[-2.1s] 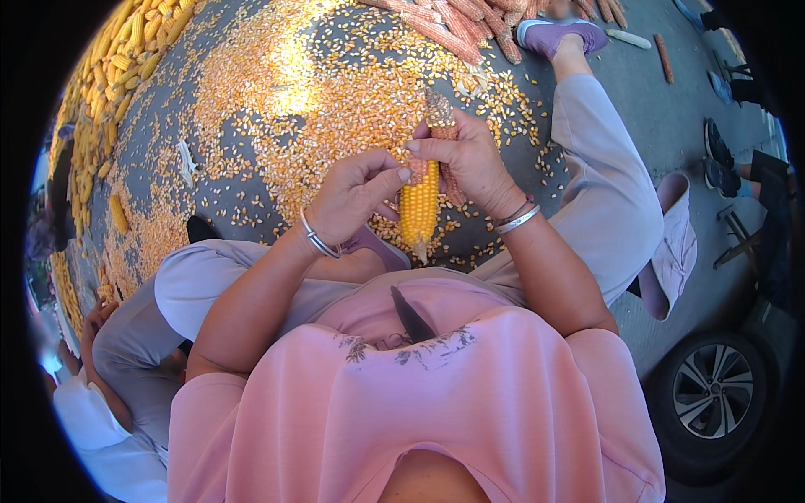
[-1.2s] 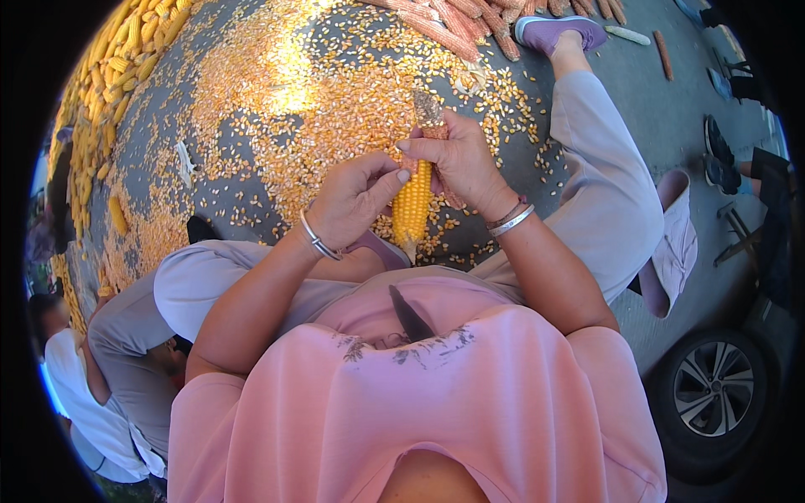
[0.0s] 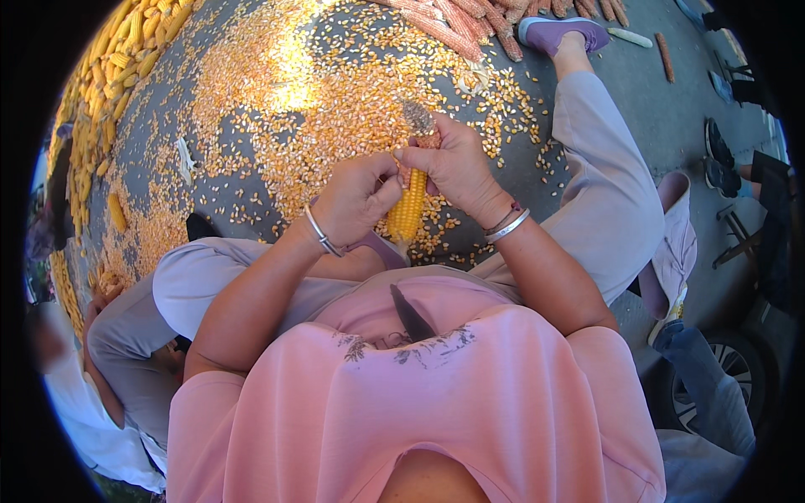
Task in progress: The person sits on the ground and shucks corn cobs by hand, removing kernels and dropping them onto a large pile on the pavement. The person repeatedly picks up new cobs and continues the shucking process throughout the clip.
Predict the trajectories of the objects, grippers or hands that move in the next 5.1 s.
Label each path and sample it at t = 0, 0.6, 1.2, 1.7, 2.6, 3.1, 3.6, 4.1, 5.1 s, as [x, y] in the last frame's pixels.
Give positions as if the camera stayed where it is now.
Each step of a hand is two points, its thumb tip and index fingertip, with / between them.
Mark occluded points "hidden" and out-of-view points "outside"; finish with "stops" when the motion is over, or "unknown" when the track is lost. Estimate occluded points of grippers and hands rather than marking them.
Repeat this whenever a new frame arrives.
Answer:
partly shelled yellow corn ear: [409, 197] [413, 197] [413, 195] [411, 190] [405, 149] [398, 150] [394, 154] [402, 156] [402, 151]
bare reddish corn cob: [426, 141] [439, 135] [437, 135] [444, 132] [460, 142] [457, 143] [455, 143] [455, 145] [461, 156]
left hand: [400, 180]/[398, 182] [402, 174]/[403, 177] [401, 178]/[403, 177] [402, 166]/[406, 169] [397, 159]/[399, 146] [377, 138]/[397, 160] [395, 152]/[402, 162] [408, 164]/[407, 170] [410, 160]/[404, 176]
right hand: [399, 150]/[409, 142] [407, 144]/[421, 138] [404, 142]/[418, 137] [410, 136]/[422, 131] [439, 110]/[436, 105] [439, 108]/[423, 107] [418, 134]/[417, 125] [414, 122]/[422, 133] [440, 107]/[429, 128]

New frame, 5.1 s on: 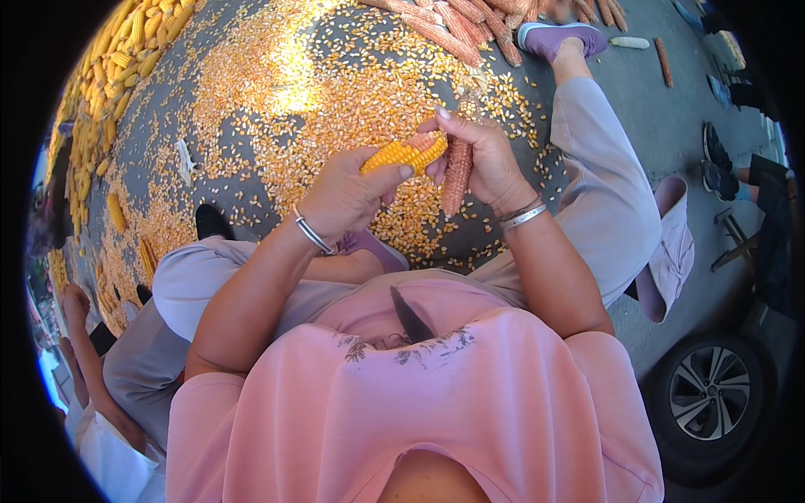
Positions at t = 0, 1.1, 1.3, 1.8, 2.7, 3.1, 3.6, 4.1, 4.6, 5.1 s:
partly shelled yellow corn ear: [401, 156] [392, 157] [392, 160] [399, 160] [392, 161] [394, 161] [390, 165] [391, 157] [385, 175] [403, 200]
bare reddish corn cob: [459, 161] [462, 161] [457, 158] [451, 162] [445, 141] [440, 131] [431, 131] [456, 152] [421, 166] [427, 189]
left hand: [409, 165]/[403, 181] [392, 153]/[393, 170] [392, 156]/[395, 174] [401, 160]/[401, 177] [407, 174]/[396, 185] [408, 175]/[400, 184] [405, 176]/[397, 185] [399, 164]/[396, 177] [398, 194]/[401, 197] [396, 222]/[389, 197]
right hand: [439, 113]/[428, 133] [433, 124]/[421, 125] [427, 131]/[416, 130] [420, 128]/[418, 133] [405, 138]/[421, 142] [405, 130]/[413, 128] [400, 136]/[415, 132] [453, 94]/[428, 108] [389, 176]/[409, 159] [383, 156]/[409, 172]

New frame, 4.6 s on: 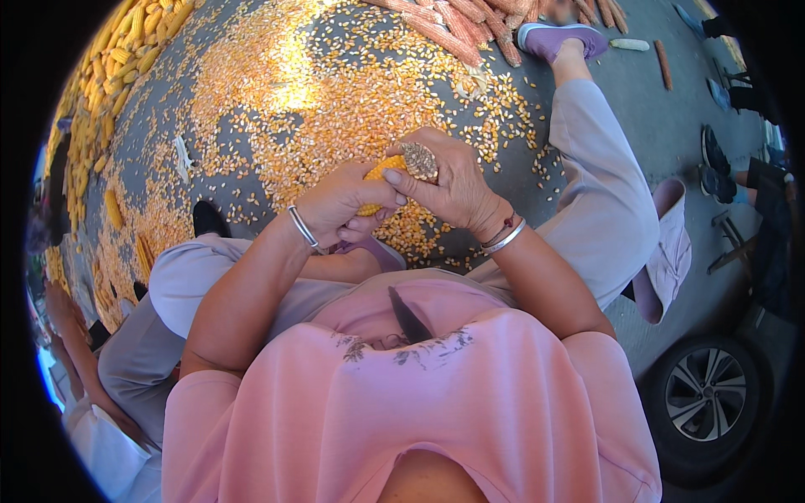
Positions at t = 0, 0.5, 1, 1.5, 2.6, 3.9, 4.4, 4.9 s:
partly shelled yellow corn ear: [385, 174] [402, 198] [384, 181] [400, 184] [390, 204] [388, 191] [398, 184] [389, 180]
bare reddish corn cob: [421, 165] [426, 188] [426, 153] [441, 175] [415, 179] [429, 171] [439, 177] [408, 146]
left hand: [397, 192]/[401, 196] [394, 220]/[387, 196] [398, 211]/[390, 201] [390, 206]/[385, 188] [396, 231]/[393, 218] [391, 230]/[393, 214] [376, 198]/[373, 184] [377, 199]/[365, 176]
right hand: [389, 174]/[409, 158] [382, 154]/[408, 171] [394, 164]/[409, 158] [400, 133]/[413, 160] [384, 191]/[410, 178] [392, 181]/[407, 160] [397, 140]/[410, 164] [386, 148]/[397, 151]

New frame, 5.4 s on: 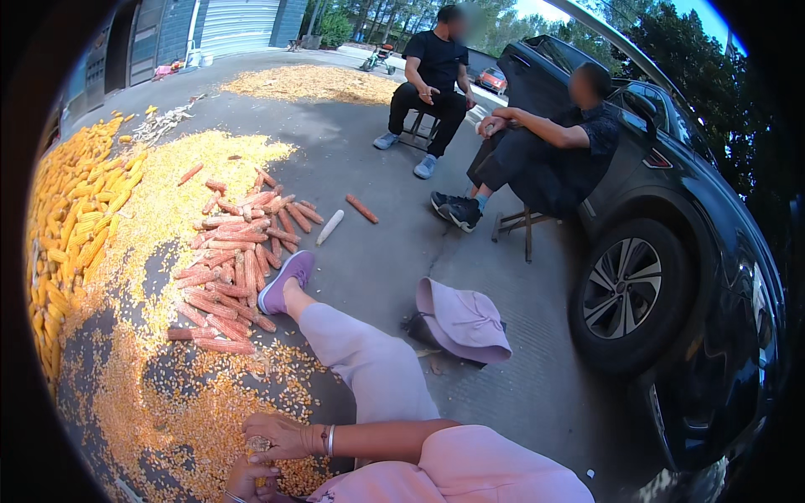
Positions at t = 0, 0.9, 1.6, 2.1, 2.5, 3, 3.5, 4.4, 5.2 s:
partly shelled yellow corn ear: [258, 455] [266, 456] [268, 455] [247, 440] [239, 440] [226, 451] [229, 452] [242, 438] [256, 438]
bare reddish corn cob: [260, 441] [257, 431] [267, 428] [285, 438] [284, 448] [300, 470] [307, 475] [265, 419] [274, 419]
left hand: [272, 473]/[267, 463] [276, 470]/[259, 458] [272, 470]/[259, 460] [242, 444]/[235, 443] [231, 439]/[225, 436] [209, 434]/[211, 435] [210, 435]/[227, 439] [262, 457]/[239, 426] [243, 446]/[248, 432]
right hand: [255, 458]/[251, 438] [244, 441]/[259, 439] [252, 434]/[265, 436] [252, 418]/[264, 430] [251, 424]/[261, 437] [264, 458]/[274, 466] [271, 470]/[286, 478] [241, 409]/[243, 410] [253, 408]/[256, 407]

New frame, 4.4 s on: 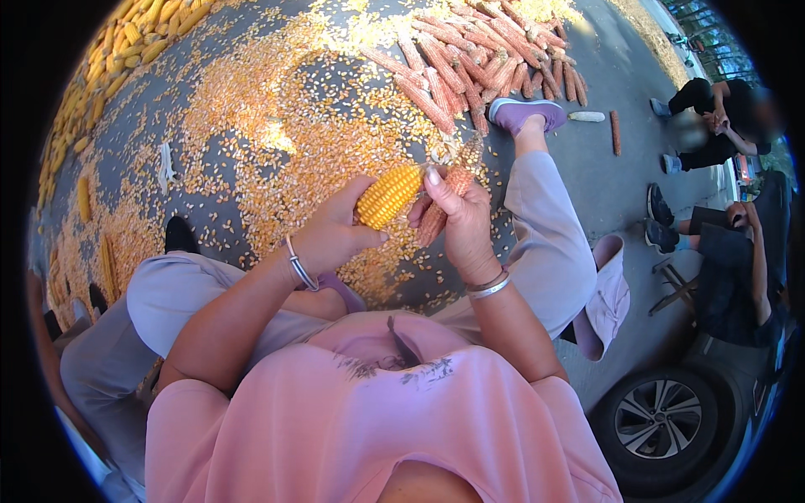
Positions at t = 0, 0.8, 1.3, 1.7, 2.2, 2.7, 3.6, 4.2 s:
partly shelled yellow corn ear: [386, 197] [396, 210] [393, 216] [396, 220] [376, 197] [384, 222] [382, 233] [372, 232]
bare reddish corn cob: [441, 205] [440, 210] [440, 208] [443, 205] [420, 224] [420, 216] [398, 207] [378, 196]
left hand: [388, 236]/[394, 183] [375, 206]/[389, 195] [370, 220]/[386, 209] [381, 214]/[390, 215] [381, 199]/[376, 188] [375, 239]/[370, 205] [382, 256]/[370, 240] [383, 255]/[372, 242]
right hand: [432, 172]/[420, 173] [432, 181]/[431, 183] [421, 190]/[424, 190] [425, 186]/[426, 187] [409, 195]/[393, 198] [399, 196]/[398, 216] [368, 201]/[387, 215] [357, 210]/[380, 219]

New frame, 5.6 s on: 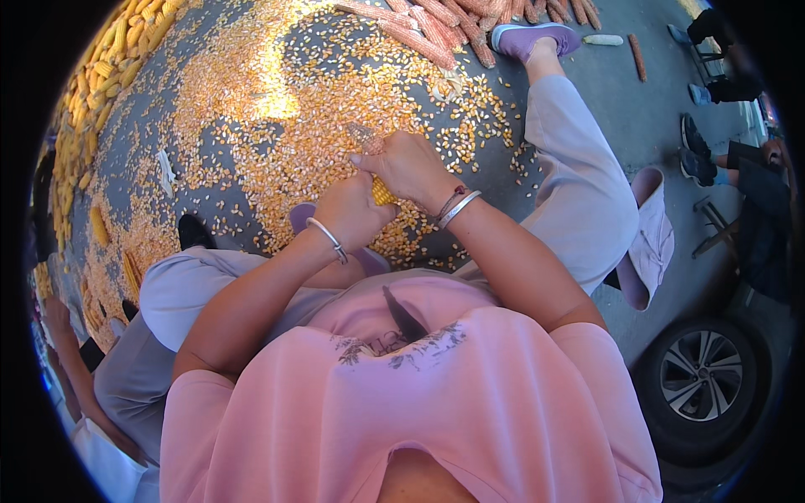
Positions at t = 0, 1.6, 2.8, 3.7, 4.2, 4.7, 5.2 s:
bare reddish corn cob: [370, 143] [388, 158] [395, 171] [417, 184] [367, 172] [405, 146] [429, 175]
left hand: [393, 209]/[373, 198] [402, 217]/[397, 217] [394, 223]/[384, 208] [393, 224]/[382, 201] [399, 215]/[389, 208] [392, 217]/[385, 206] [379, 173]/[375, 193]
right hand: [353, 166]/[384, 169] [356, 179]/[392, 181] [366, 183]/[409, 200] [375, 146]/[394, 176] [344, 187]/[380, 192] [380, 151]/[401, 177] [399, 150]/[401, 172]

